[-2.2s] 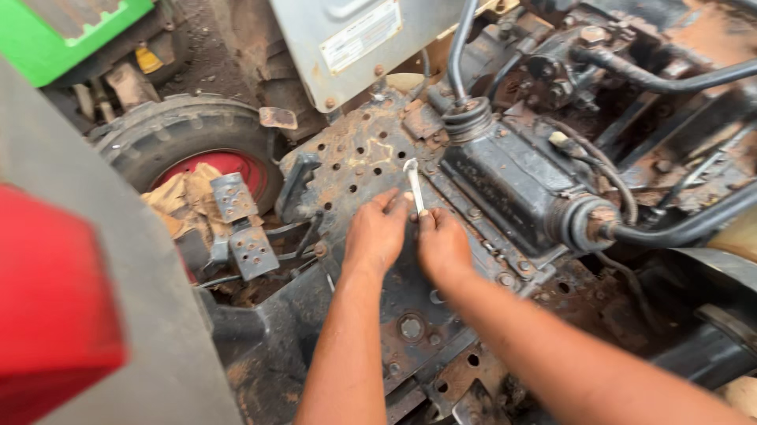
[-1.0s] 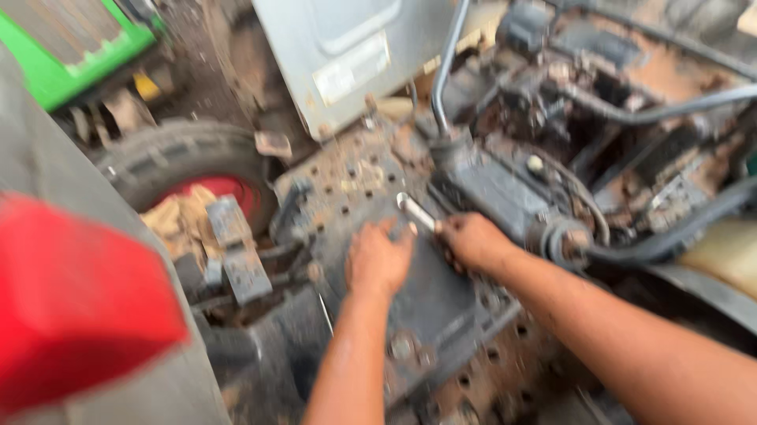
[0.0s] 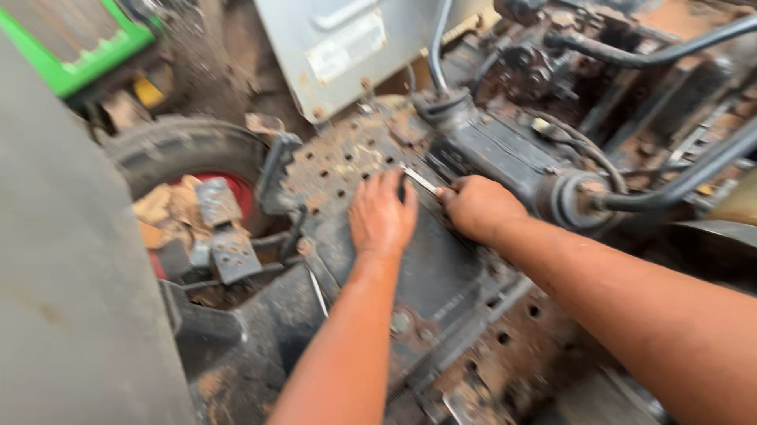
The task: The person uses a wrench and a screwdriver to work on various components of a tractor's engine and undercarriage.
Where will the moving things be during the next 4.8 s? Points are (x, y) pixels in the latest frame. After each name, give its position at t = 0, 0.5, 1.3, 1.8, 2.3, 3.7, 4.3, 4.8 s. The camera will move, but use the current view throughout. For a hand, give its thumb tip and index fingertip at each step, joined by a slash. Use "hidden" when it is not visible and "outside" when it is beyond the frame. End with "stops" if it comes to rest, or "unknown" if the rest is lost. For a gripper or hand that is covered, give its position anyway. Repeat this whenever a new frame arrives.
silver ring wrench: (438, 192) (434, 206) (428, 214) (417, 195) (424, 206) (421, 233) (440, 226) (435, 224)
left hand: (408, 182)/(397, 171) (403, 188)/(395, 173) (391, 180)/(389, 170) (384, 160)/(370, 155) unknown
right hand: (435, 189)/(448, 193) (422, 195)/(427, 218) (425, 207)/(416, 219) (415, 180)/(406, 195) (421, 198)/(414, 212) (421, 233)/(421, 219) (444, 221)/(434, 244) (436, 233)/(433, 245)

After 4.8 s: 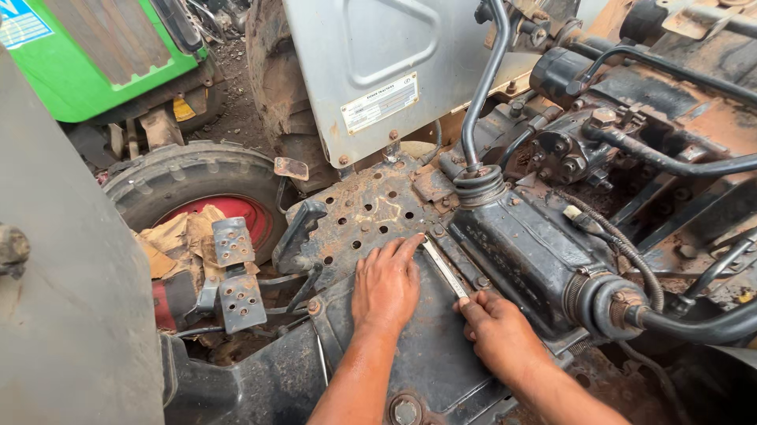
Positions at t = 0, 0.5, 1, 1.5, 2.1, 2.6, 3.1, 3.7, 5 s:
silver ring wrench: (459, 293) (461, 292) (459, 308) (448, 293) (450, 310) (459, 284) (492, 341) (505, 346) (498, 360)
left hand: (410, 264)/(416, 235) (410, 270)/(414, 238) (410, 270)/(413, 242) (411, 275)/(416, 245) (410, 278)/(415, 246) (422, 276)/(420, 239) (440, 300)/(434, 292) (455, 300)/(449, 296) (441, 308)/(435, 306)
right hand: (460, 304)/(454, 314) (466, 300)/(462, 312) (459, 298)/(443, 317) (452, 300)/(438, 284) (451, 321)/(443, 292) (465, 298)/(453, 308) (504, 347)/(507, 371) (515, 354)/(529, 366) (510, 361)/(527, 375)

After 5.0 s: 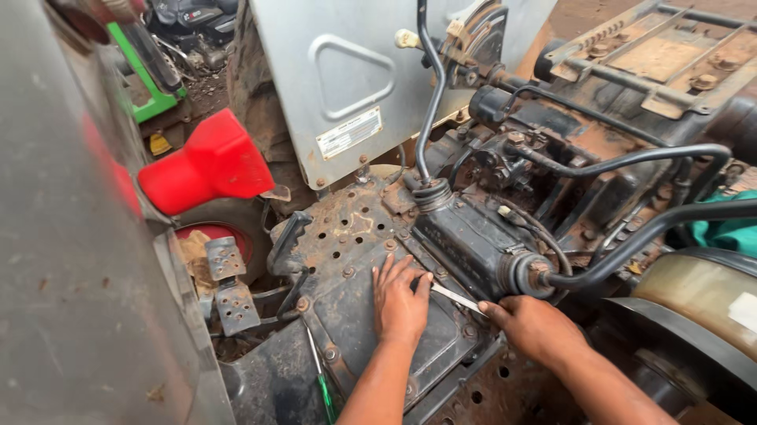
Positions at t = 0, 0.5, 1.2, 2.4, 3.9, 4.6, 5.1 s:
silver ring wrench: (475, 307) (481, 292) (488, 281) (480, 270) stops
left hand: (429, 274)/(425, 273) (430, 269)/(425, 267) (433, 253)/(425, 248) (433, 246)/(428, 244) stops
right hand: (483, 304)/(499, 317) (501, 298)/(519, 315) (492, 291)/(522, 311) (488, 279)/(514, 296) (489, 287)/(518, 302) (488, 280)/(513, 298) (485, 279)/(511, 292)

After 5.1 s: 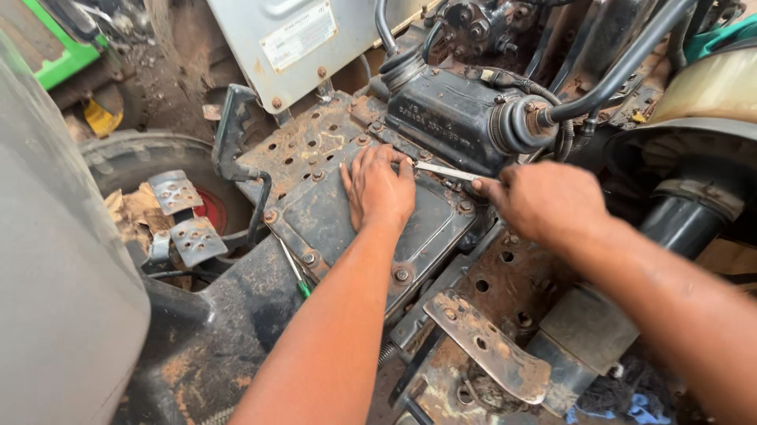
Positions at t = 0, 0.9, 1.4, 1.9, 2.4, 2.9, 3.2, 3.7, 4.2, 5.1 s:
silver ring wrench: (475, 178) (478, 178) (466, 191) (477, 260) (468, 260) (462, 240) (459, 245) (464, 245) (449, 238) (469, 238)
left hand: (407, 162)/(400, 160) (403, 157)/(395, 154) (404, 160)/(400, 163) (400, 259)/(392, 254) (401, 264)/(396, 262) (404, 273)/(398, 258) (401, 269)/(396, 254) (401, 268)/(398, 253) (398, 266)/(393, 252) (403, 258)/(398, 245)
right hand: (479, 182)/(516, 196) (479, 188)/(525, 206) (479, 194)/(513, 218) (493, 242)/(525, 248) (480, 252)/(515, 251) (470, 227)/(507, 215) (473, 238)/(511, 231) (475, 262)/(532, 254) (456, 231)/(508, 228) (470, 254)/(530, 243)

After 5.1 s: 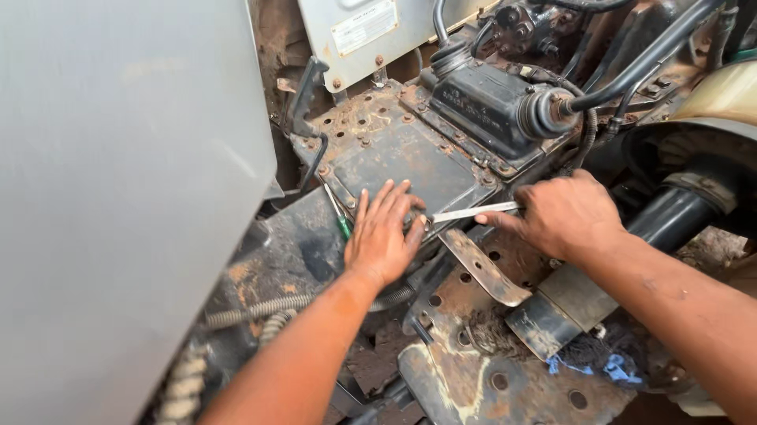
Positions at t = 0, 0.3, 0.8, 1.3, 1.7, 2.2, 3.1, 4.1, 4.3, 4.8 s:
silver ring wrench: (485, 210) (488, 203) (482, 215) (490, 209) (444, 216) (429, 213) (426, 193) (427, 193) (423, 197) (415, 181)
left hand: (422, 221)/(418, 209) (425, 216)/(423, 203) (421, 227)/(415, 215) (369, 207)/(361, 202) (389, 240)/(343, 219) (394, 256)/(356, 217) (392, 238)/(334, 200) (393, 238)/(334, 197) (391, 241)/(332, 201) (380, 230)/(323, 190)
right hand: (484, 224)/(539, 222) (486, 218)/(539, 218) (478, 228)/(531, 223) (497, 208)/(531, 202) (436, 203)/(476, 194) (419, 205)/(460, 190) (431, 212)/(455, 173) (427, 216)/(454, 175) (425, 217)/(454, 179) (413, 208)/(447, 165)

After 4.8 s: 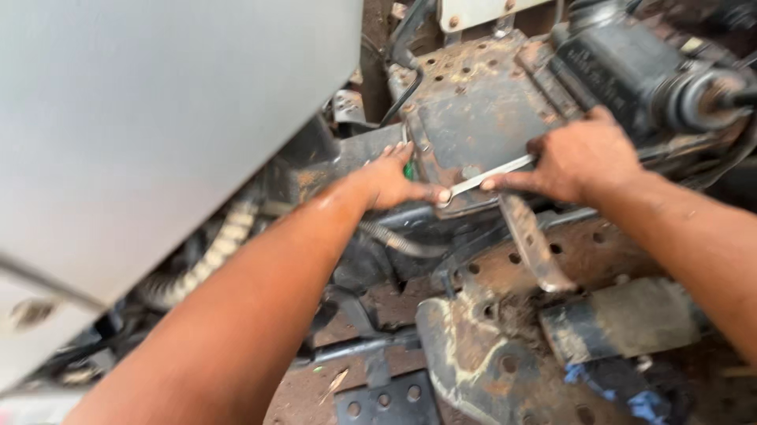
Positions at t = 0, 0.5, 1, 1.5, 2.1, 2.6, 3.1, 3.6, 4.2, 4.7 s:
silver ring wrench: (497, 172) (492, 169) (518, 122) (680, 164) outside (387, 422) outside outside outside hidden
left hand: (442, 205)/(402, 146) (441, 199)/(401, 140) (448, 158)/(408, 136) (451, 134)/(403, 114) (348, 389)/(350, 368) (370, 332)/(383, 325) (369, 354)/(382, 344) (370, 349)/(379, 350) (367, 346)/(382, 347) (372, 346)/(387, 345)
right hand: (487, 194)/(540, 167) (495, 191)/(554, 176) (516, 120)/(549, 157) (663, 198)/(598, 250) outside outside (395, 398)/(397, 395) (392, 368)/(379, 359) (394, 369)/(384, 365) (382, 342)/(390, 333)

